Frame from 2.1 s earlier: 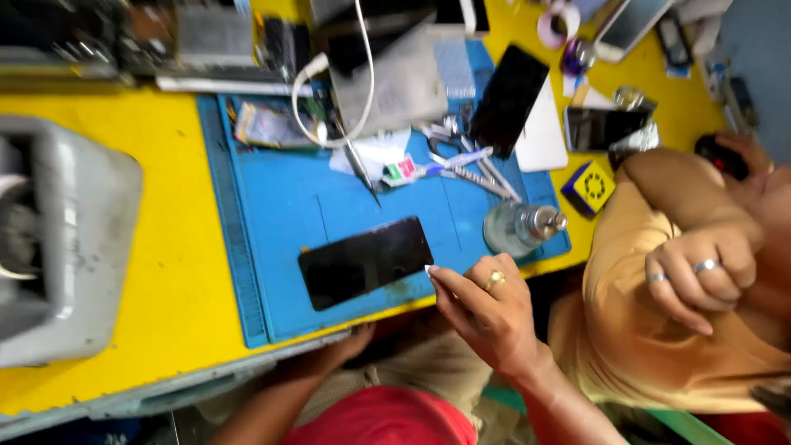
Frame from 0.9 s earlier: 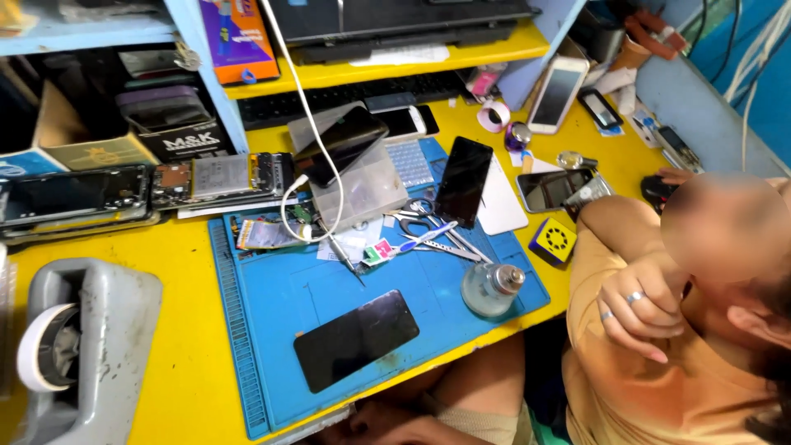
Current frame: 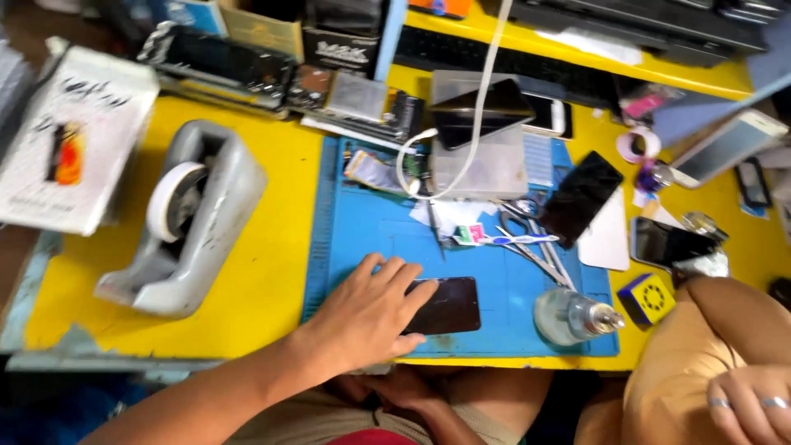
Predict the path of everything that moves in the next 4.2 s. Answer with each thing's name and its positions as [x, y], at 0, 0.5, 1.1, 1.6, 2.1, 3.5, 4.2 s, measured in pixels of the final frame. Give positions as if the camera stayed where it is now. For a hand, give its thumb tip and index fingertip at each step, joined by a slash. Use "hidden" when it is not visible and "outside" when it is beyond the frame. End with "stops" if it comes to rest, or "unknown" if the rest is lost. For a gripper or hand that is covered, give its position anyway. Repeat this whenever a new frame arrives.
bubble wrap pouch with pink sticker: [538, 161] [538, 161] [528, 148] [542, 147] [499, 144] [402, 216] [475, 205]
left hand: [420, 337]/[428, 290] [436, 238]/[434, 231] [412, 224]/[404, 229] [413, 224]/[404, 228] [430, 249]/[438, 223] [385, 216]/[408, 162] [405, 211]/[416, 203]
right hand: [355, 373]/[372, 381] [391, 437]/[387, 425] [519, 161]/[545, 158] [557, 152]/[575, 146] [537, 201]/[568, 185] [432, 270]/[419, 271] [496, 257]/[506, 253]

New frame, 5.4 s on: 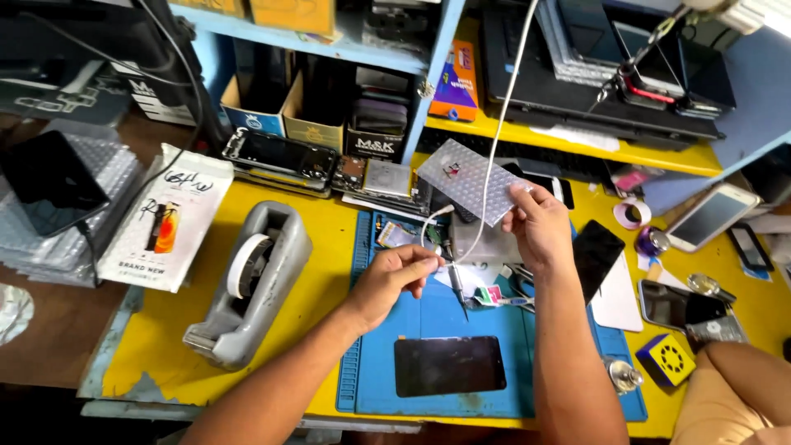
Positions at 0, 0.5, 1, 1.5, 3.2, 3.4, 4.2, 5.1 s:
bubble wrap pouch with pink sticker: [473, 180] [470, 162] [454, 149] stops
clear bubble wrap pouch: hidden hidden hidden hidden hidden outside [382, 212] [375, 222]
right hand: [509, 187]/[508, 185] [500, 179]/[503, 170] [503, 208]/[496, 201] [479, 225]/[475, 220] [452, 242]/[446, 232] [455, 233]/[446, 226] [408, 273]/[405, 270] [502, 274]/[510, 272]

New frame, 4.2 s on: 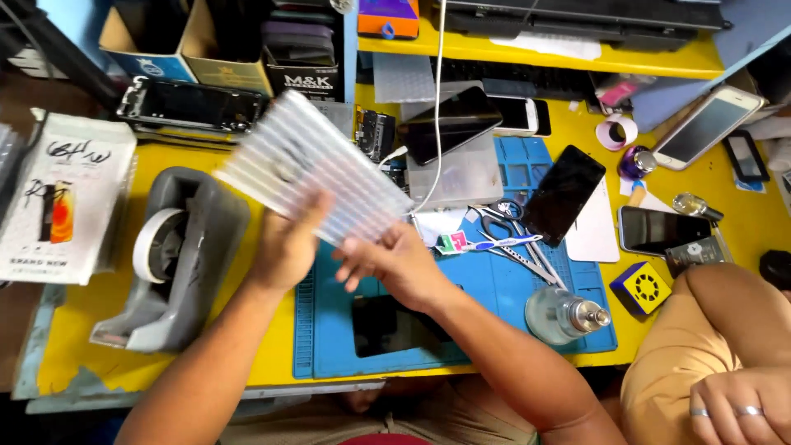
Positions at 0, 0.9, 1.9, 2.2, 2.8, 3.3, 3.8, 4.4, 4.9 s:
clear bubble wrap pouch: [315, 171] [309, 183] [379, 234] [408, 295] [412, 307] [432, 327] [456, 340] [453, 346] [452, 354]
small folded cleaning wipe: hidden hidden hidden [608, 306] [609, 318] [607, 315] [588, 322] [486, 314] [478, 324]
left hand: [335, 207]/[340, 175] [313, 196]/[322, 188] [378, 235]/[400, 237] [408, 292]/[397, 322] [413, 304]/[421, 326] [428, 322]/[443, 338] [449, 336]/[481, 330] [451, 358]/[471, 345] [441, 365]/[469, 350]
right hand: [355, 237]/[353, 233] [471, 220]/[480, 217] [489, 250]/[488, 230] [609, 306]/[610, 306] [608, 330]/[611, 316] [606, 330]/[611, 318] [588, 323]/[592, 318] [492, 340]/[486, 320] [490, 348]/[479, 327]

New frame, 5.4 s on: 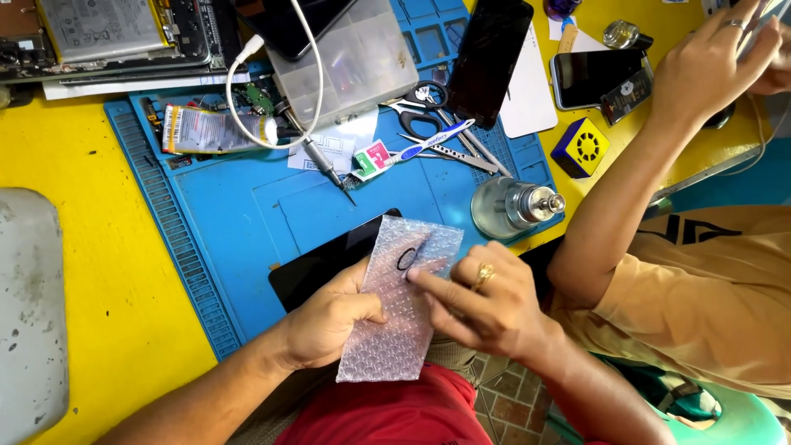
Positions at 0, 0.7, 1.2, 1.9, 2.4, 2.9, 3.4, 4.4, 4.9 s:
clear bubble wrap pouch: [398, 299] [398, 302] [398, 301] [398, 303] [393, 303] [396, 305] [393, 308] [386, 305] [251, 190]
small folded cleaning wipe: [410, 272] [398, 279] [411, 265] [434, 257] [425, 264] [418, 255] [399, 281] [442, 273] hidden
left hand: [387, 318]/[423, 263] [386, 321]/[426, 253] [388, 320]/[423, 244] [384, 320]/[425, 254] [383, 319]/[425, 259] [382, 314]/[420, 256] [386, 323]/[427, 263] [368, 312]/[421, 247] [245, 204]/[237, 163]
right hand: [431, 284]/[420, 260] [420, 287]/[404, 267] [429, 281]/[412, 263] [430, 271]/[434, 260] [433, 274]/[424, 268] [432, 275]/[422, 254] [420, 288]/[403, 270] [455, 277]/[444, 268] [431, 115]/[428, 122]

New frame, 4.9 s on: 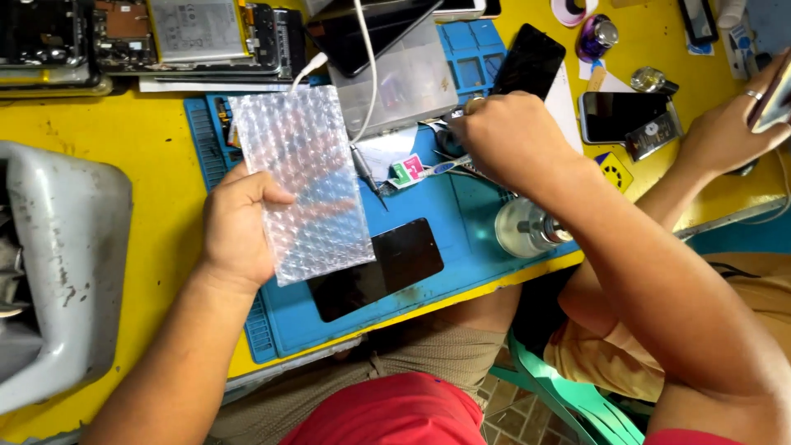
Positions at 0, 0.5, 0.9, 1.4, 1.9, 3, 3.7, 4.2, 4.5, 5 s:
clear bubble wrap pouch: [304, 184] [326, 195] [326, 200] [326, 200] [331, 205] [358, 241] [390, 266] [403, 283] [401, 283] [402, 289]
small folded cleaning wipe: hidden hidden hidden hidden hidden [586, 228] [577, 233] [431, 245] [427, 242] [434, 249]
left hand: [299, 196]/[295, 160] [295, 211]/[295, 184] [305, 213]/[306, 185] [304, 212]/[303, 186] [311, 214]/[310, 188] [343, 248]/[358, 215] [378, 262]/[401, 226] [406, 282]/[430, 249] [402, 281]/[428, 250] [407, 293]/[435, 263]
right hand: [469, 135]/[466, 141] [388, 178]/[388, 177] [388, 178]/[390, 180] [385, 178]/[387, 179] [435, 189]/[442, 188] [585, 240]/[590, 229] [576, 244]/[578, 236] [444, 251]/[438, 250] [442, 254]/[429, 245] [443, 258]/[435, 244]

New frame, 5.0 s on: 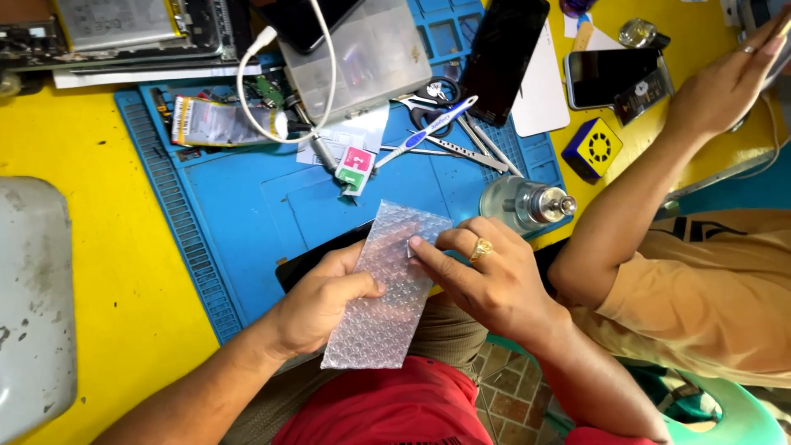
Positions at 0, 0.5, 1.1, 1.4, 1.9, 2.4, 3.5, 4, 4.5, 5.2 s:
small folded cleaning wipe: [413, 246] [527, 234] [574, 212] [532, 230] [386, 266] [381, 268] [382, 243] [398, 257] [409, 253] [393, 251]
left hand: [389, 292]/[417, 256] [377, 283]/[403, 248] [380, 282]/[407, 240] [395, 284]/[422, 250] [382, 302]/[412, 250] [382, 307]/[410, 242] [380, 304]/[409, 220] [376, 299]/[401, 211] [377, 293]/[400, 207] [379, 310]/[412, 219]
right hand: [424, 255]/[414, 241] [525, 270]/[527, 242] [575, 225]/[579, 211] [529, 238]/[532, 231] [410, 280]/[400, 262] [411, 280]/[392, 260] [398, 264]/[391, 239] [413, 271]/[403, 248] [420, 276]/[406, 253] [404, 282]/[390, 265]

